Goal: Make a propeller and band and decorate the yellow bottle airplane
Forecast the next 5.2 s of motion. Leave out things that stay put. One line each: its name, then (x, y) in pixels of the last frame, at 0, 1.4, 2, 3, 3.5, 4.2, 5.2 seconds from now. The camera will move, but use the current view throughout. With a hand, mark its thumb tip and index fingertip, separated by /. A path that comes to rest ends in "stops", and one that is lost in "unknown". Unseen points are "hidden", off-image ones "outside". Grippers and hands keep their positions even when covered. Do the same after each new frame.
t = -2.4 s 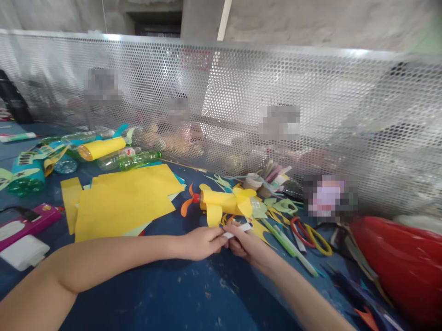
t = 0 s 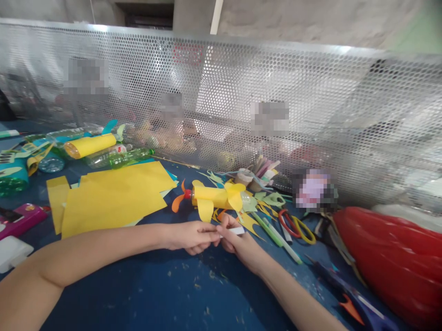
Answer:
white marker with dark blue end: (231, 232) (237, 231) (235, 205) (213, 207) (222, 226) (242, 214) (221, 247)
yellow bottle airplane with orange propeller: (215, 197) (215, 197) (215, 197) (215, 197) (215, 197) (217, 203) (223, 210)
left hand: (228, 233)/(216, 243) (230, 230)/(215, 244) (225, 218)/(217, 224) (212, 188)/(212, 188) (225, 214)/(229, 207) (194, 202)/(206, 192) (195, 210)/(206, 200)
right hand: (216, 227)/(225, 231) (220, 222)/(230, 232) (232, 205)/(225, 209) unknown

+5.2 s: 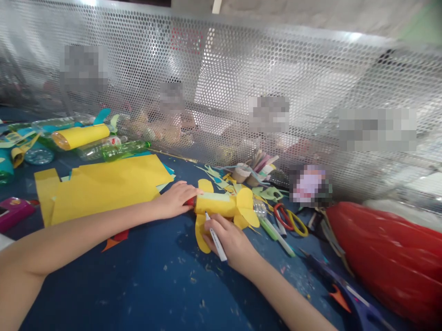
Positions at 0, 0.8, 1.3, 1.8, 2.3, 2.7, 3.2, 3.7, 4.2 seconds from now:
white marker with dark blue end: (217, 241) (267, 228) (271, 202) (270, 202) (269, 204) (271, 203) (257, 228) (234, 232) (228, 232)
left hand: (191, 204)/(203, 194) (192, 200)/(202, 193) (191, 201)/(202, 193) (194, 204)/(206, 192) (193, 203)/(205, 193) (193, 206)/(203, 191) (202, 216)/(203, 217) (206, 257)/(203, 240) (203, 265)/(204, 242)
right hand: (207, 233)/(204, 233) (249, 210)/(246, 207) (261, 194)/(261, 198) (258, 197)/(260, 200) (254, 200)/(259, 201) (258, 196)/(262, 198) (238, 204)/(232, 211) (223, 219)/(220, 227) (212, 221)/(221, 230)

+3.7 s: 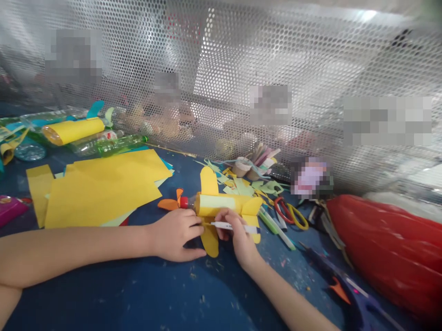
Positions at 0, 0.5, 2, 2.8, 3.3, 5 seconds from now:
white marker with dark blue end: (235, 227) (228, 227) (229, 228) (231, 227) (223, 225) (230, 221)
left hand: (206, 252)/(203, 235) (203, 261)/(204, 237) stops
right hand: (223, 214)/(220, 222) (212, 216)/(221, 225) (215, 218)/(225, 227) (219, 221)/(229, 227) (209, 217)/(218, 224) (220, 207)/(220, 204)

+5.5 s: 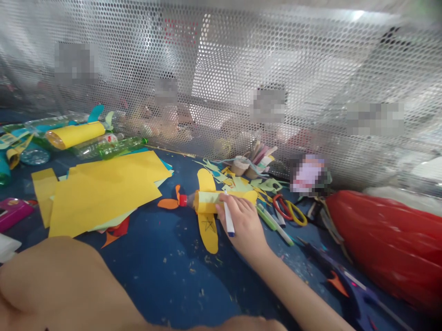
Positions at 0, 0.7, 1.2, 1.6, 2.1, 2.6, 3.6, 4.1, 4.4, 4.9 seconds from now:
white marker with dark blue end: (228, 218) (227, 218) (230, 216) (240, 240) (231, 221) stops
right hand: (217, 205)/(218, 201) (217, 205)/(217, 201) (220, 204)/(218, 201) (221, 218)/(213, 217) (217, 210)/(225, 219) stops

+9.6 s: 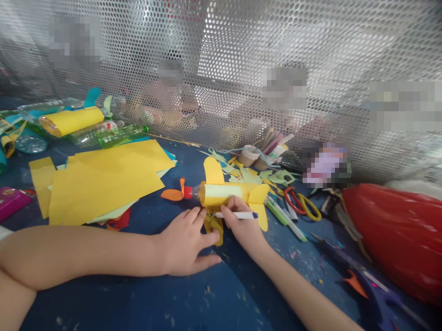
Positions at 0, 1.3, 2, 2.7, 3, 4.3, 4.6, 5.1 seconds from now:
right hand: (221, 206)/(231, 214) (219, 205)/(229, 214) (218, 205)/(227, 214) (219, 206)/(229, 215) (229, 201)/(235, 213) (221, 206)/(231, 215) stops

